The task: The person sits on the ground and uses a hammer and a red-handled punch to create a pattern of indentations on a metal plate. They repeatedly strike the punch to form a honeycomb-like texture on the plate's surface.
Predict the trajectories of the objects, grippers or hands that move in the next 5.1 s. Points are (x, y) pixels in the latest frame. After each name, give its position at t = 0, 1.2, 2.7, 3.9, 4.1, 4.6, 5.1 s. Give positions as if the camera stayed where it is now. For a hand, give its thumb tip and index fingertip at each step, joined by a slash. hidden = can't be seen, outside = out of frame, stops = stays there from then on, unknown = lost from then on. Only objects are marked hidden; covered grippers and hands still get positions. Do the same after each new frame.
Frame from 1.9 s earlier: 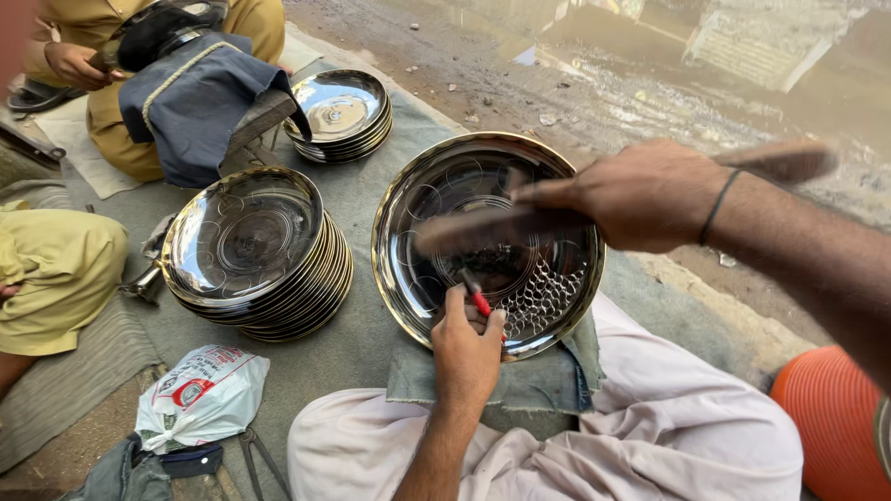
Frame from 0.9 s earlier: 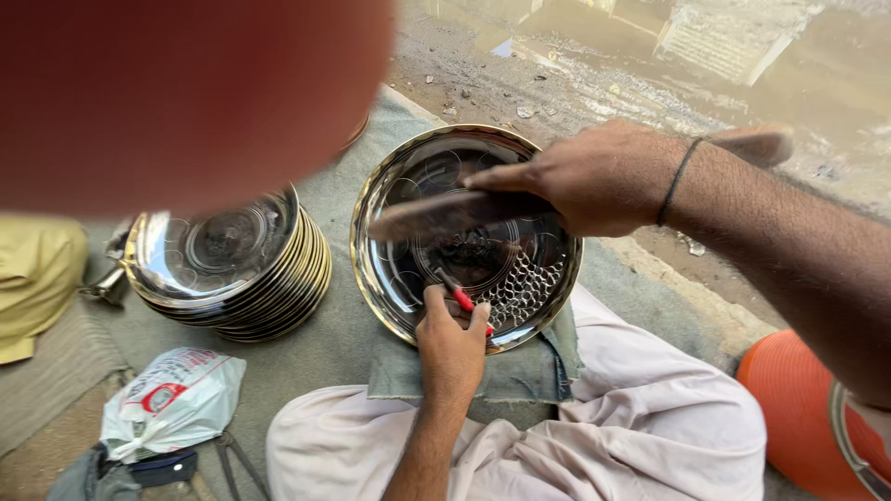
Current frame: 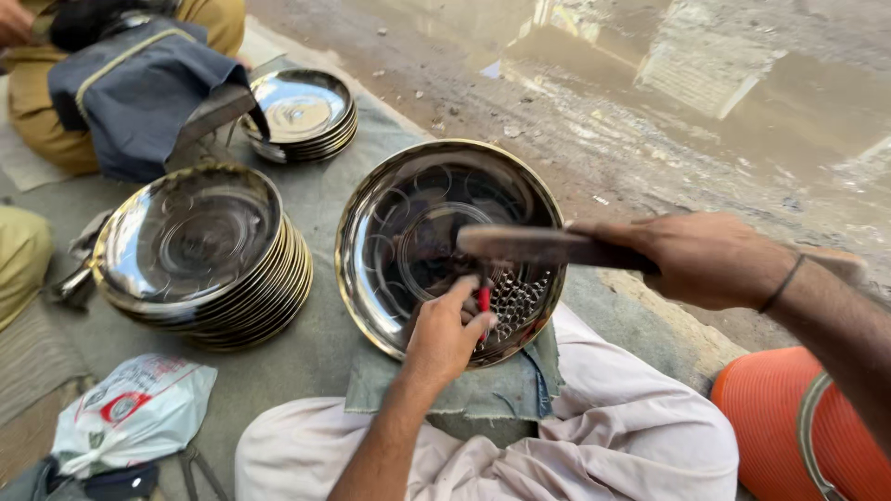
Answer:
flat wooden mallet stick: (654, 256) (671, 422) (595, 241) (686, 449) (706, 428) (682, 361) (605, 208)
red-handled metal punch: (484, 295) (544, 329) (476, 291) (539, 314) (547, 321) (528, 309) (474, 290)
left hand: (496, 317)/(483, 278) (527, 348)/(552, 319) (495, 305)/(475, 285) (526, 334)/(549, 295) (535, 338)/(567, 304) (522, 331)/(536, 286) (491, 304)/(470, 273)
right hand: (643, 264)/(572, 227) (658, 460)/(700, 392) (578, 244)/(515, 184) (662, 478)/(714, 420) (667, 455)/(719, 407) (657, 399)/(675, 321) (611, 256)/(588, 185)

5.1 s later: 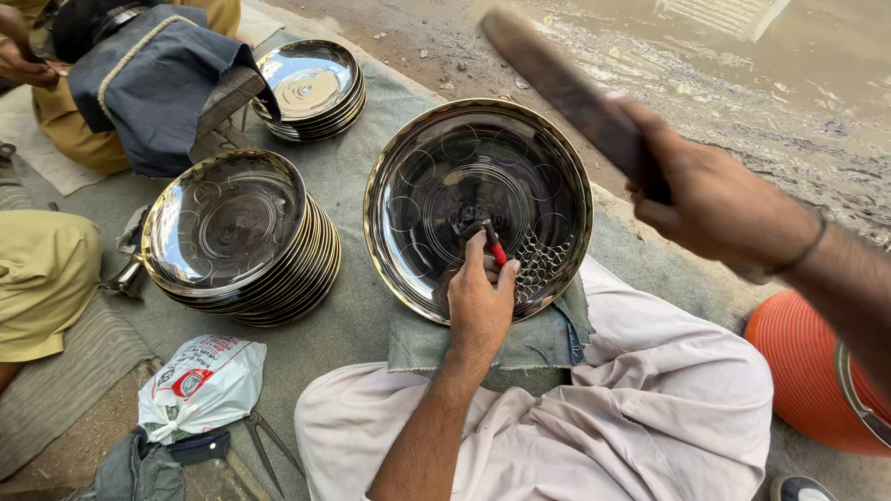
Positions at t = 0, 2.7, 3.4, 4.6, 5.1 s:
flat wooden mallet stick: (633, 150) hidden (659, 299) (701, 339) (666, 226)
red-handled metal punch: (497, 250) (272, 500) (343, 462) (312, 454) (463, 283)
black keypad mobile phone: hidden (281, 451) (364, 421) hidden hidden
left hand: (516, 263)/(491, 233) (282, 459)/(282, 435) (384, 426)/(334, 381) (317, 438)/(297, 436) (482, 289)/(441, 251)
right hand: (642, 202)/(613, 126) (602, 352)/(600, 304) (597, 347)/(599, 302) (687, 364)/(700, 324) (637, 259)/(679, 194)

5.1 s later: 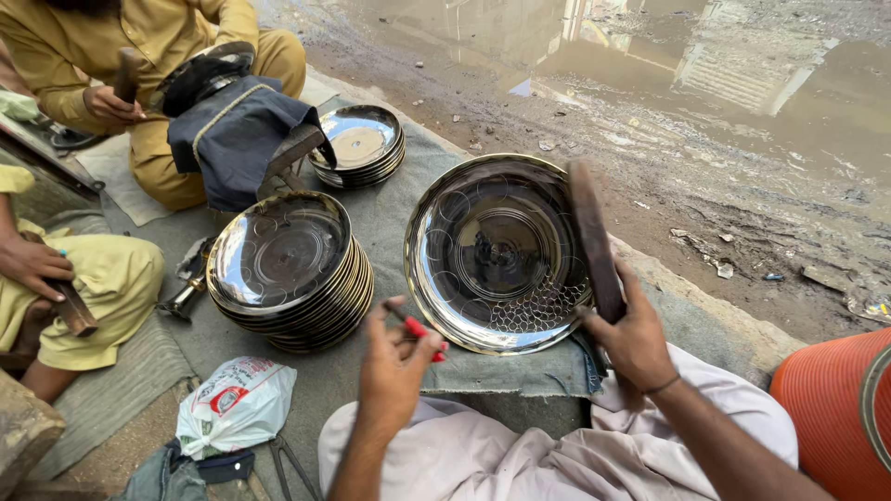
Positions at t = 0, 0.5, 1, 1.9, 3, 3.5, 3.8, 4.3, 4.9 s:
flat wooden mallet stick: (606, 285) (637, 325) (685, 362) (667, 329) (663, 360) (667, 375) (660, 372) (591, 263) (633, 315)
red-handled metal punch: (415, 328) (520, 294) (524, 271) (529, 280) (534, 297) (510, 286) (513, 298) (476, 286) (505, 290)
left hand: (429, 334)/(399, 299) (528, 310)/(520, 266) (525, 291)/(525, 247) (529, 295)/(543, 256) (524, 313)/(553, 282) (508, 308)/(520, 265) (509, 315)/(530, 279) (487, 300)/(472, 268) (506, 307)/(508, 267)
right hand: (580, 314)/(617, 257) (634, 360)/(638, 283) (667, 385)/(688, 314) (657, 365)/(668, 292) (653, 405)/(680, 330) (655, 413)/(687, 342) (645, 411)/(671, 344) (600, 290)/(554, 220) (646, 355)/(624, 273)

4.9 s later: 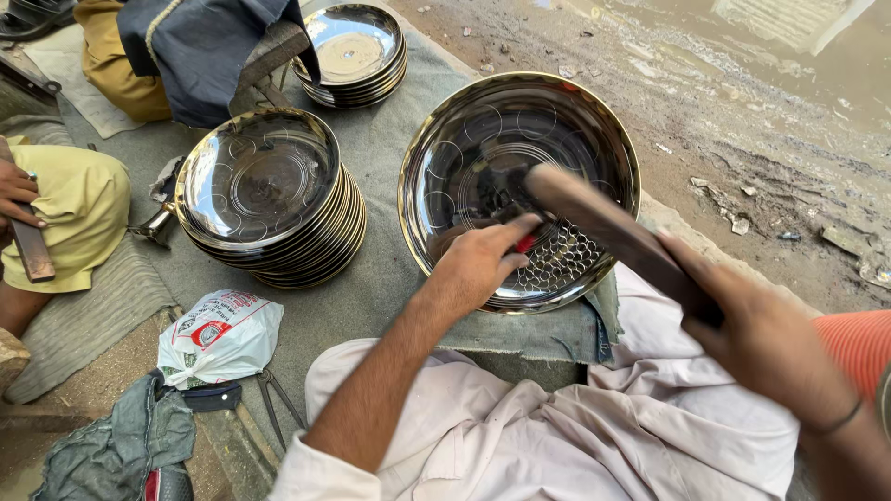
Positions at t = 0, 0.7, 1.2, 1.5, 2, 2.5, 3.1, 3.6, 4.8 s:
flat wooden mallet stick: (675, 281) (681, 281) (624, 177) (667, 152) (679, 212) (639, 391) (689, 371) (696, 286) (660, 166)
red-handled metal punch: (528, 241) (525, 245) (470, 240) (475, 240) (513, 235) (544, 288) (549, 259) (530, 236) (475, 238)
left hand: (527, 260)/(534, 214) (522, 264)/(537, 222) (490, 250)/(464, 222) (494, 250)/(470, 224) (517, 259)/(508, 218) (527, 307)/(564, 285) (535, 275)/(572, 249) (527, 253)/(541, 214) (495, 241)/(469, 230)
right hand: (681, 325)/(673, 233) (672, 326)/(672, 243) (616, 196)/(560, 138) (632, 168)/(570, 132) (677, 263)/(648, 177) (632, 432)/(669, 368) (653, 400)/(707, 347) (656, 337)/(702, 252) (626, 180)/(545, 156)

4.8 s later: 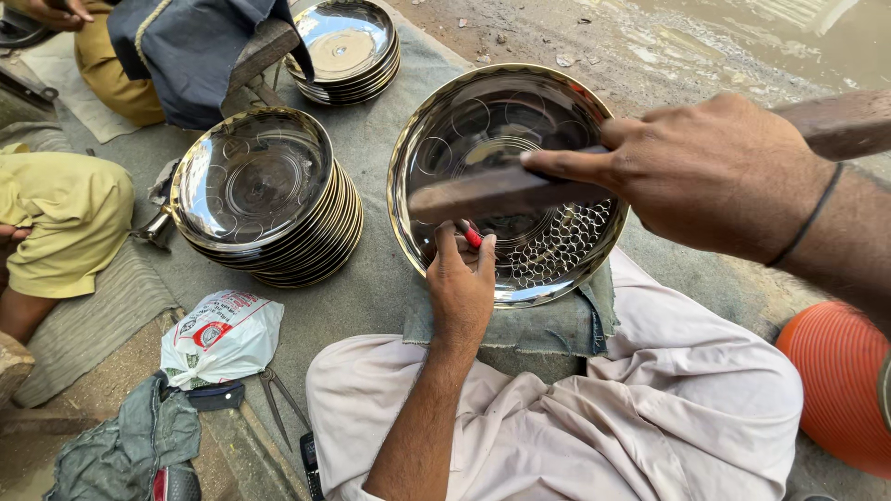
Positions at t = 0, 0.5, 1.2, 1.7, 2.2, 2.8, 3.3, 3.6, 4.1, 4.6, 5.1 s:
flat wooden mallet stick: (654, 161) (692, 226) (681, 253) (632, 180) (689, 184) (695, 312) (675, 379) (690, 372) (667, 266) (634, 164) (618, 207)
red-handled metal punch: (472, 237) (516, 231) (476, 237) (466, 246) (505, 228) (533, 248) (530, 236) (540, 258) (513, 234) (461, 238) (424, 239)
left hand: (491, 240)/(466, 229) (524, 248)/(518, 202) (495, 244)/(472, 225) (492, 245)/(465, 242) (519, 242)/(501, 203) (537, 266)/(550, 222) (524, 260)/(547, 218) (524, 276)/(563, 248) (515, 254)/(523, 208) (481, 247)/(453, 223) (449, 238)/(418, 221)
right hand: (620, 176)/(539, 154) (690, 275)/(677, 168) (682, 258)/(638, 215) (594, 197)/(531, 177) (716, 217)/(658, 158) (690, 349)/(696, 266) (652, 415)/(695, 353) (655, 397)/(710, 345) (660, 317)/(679, 229) (614, 180)/(558, 144) (598, 231)/(613, 138)

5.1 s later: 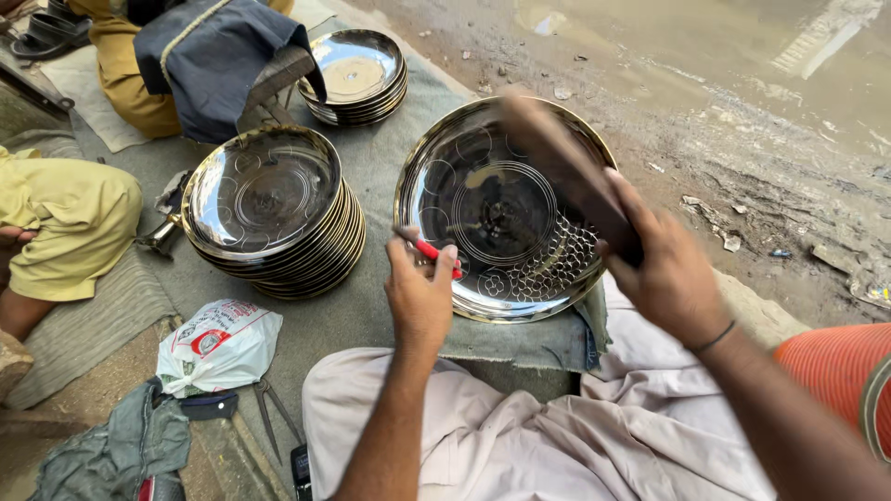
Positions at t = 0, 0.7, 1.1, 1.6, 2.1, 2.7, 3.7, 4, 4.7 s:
flat wooden mallet stick: (613, 223) (682, 241) (640, 194) (698, 310) (700, 304) (648, 181) (722, 257) (687, 218) (679, 214)
red-handled metal punch: (426, 249) (509, 247) (519, 244) (549, 263) (523, 252) (515, 246) (521, 251) (502, 258) (524, 255)
left hand: (450, 249)/(421, 232) (516, 268)/(505, 225) (523, 269)/(511, 228) (549, 284)/(558, 237) (529, 270)/(517, 232) (530, 264)/(510, 228) (529, 272)/(520, 233) (516, 274)/(495, 242) (533, 279)/(521, 234)
right hand: (594, 246)/(608, 158) (684, 252)/(639, 204) (635, 250)/(642, 184) (708, 349)/(690, 273) (689, 333)/(695, 248) (653, 217)/(603, 128) (703, 318)/(735, 232) (687, 214)/(603, 189) (684, 252)/(642, 171)

